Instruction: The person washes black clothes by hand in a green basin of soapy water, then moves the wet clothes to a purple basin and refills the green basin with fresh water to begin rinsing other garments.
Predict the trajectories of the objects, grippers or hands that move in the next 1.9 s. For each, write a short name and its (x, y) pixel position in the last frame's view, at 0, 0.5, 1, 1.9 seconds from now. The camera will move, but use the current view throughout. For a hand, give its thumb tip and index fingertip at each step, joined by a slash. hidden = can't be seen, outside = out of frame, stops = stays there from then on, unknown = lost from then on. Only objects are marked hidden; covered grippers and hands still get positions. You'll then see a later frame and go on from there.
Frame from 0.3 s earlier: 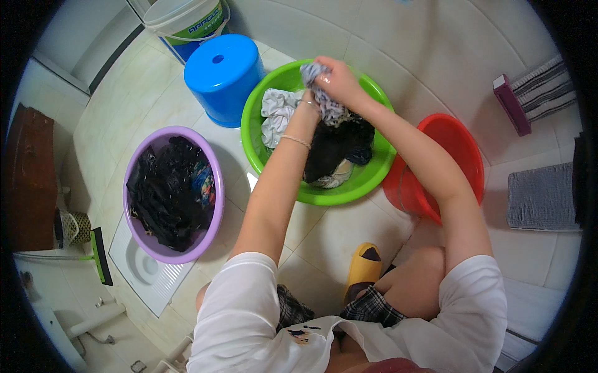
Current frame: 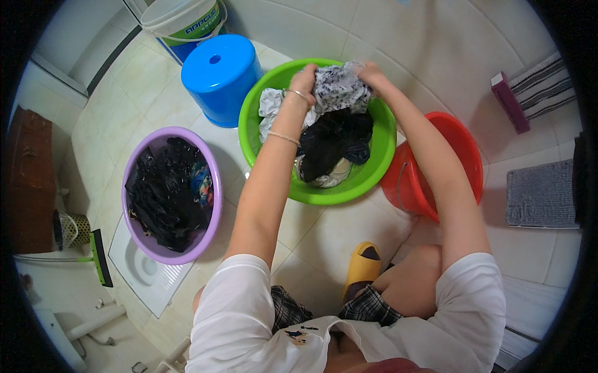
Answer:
grey patterned garment: (340, 88) (322, 91) (339, 77) (335, 77)
left hand: (317, 64)/(327, 69) (313, 73)/(328, 73) (324, 42)/(333, 46) (322, 69)/(343, 72)
right hand: (356, 68)/(356, 67) (312, 62)/(310, 66) (341, 97)/(341, 86) (357, 69)/(342, 59)

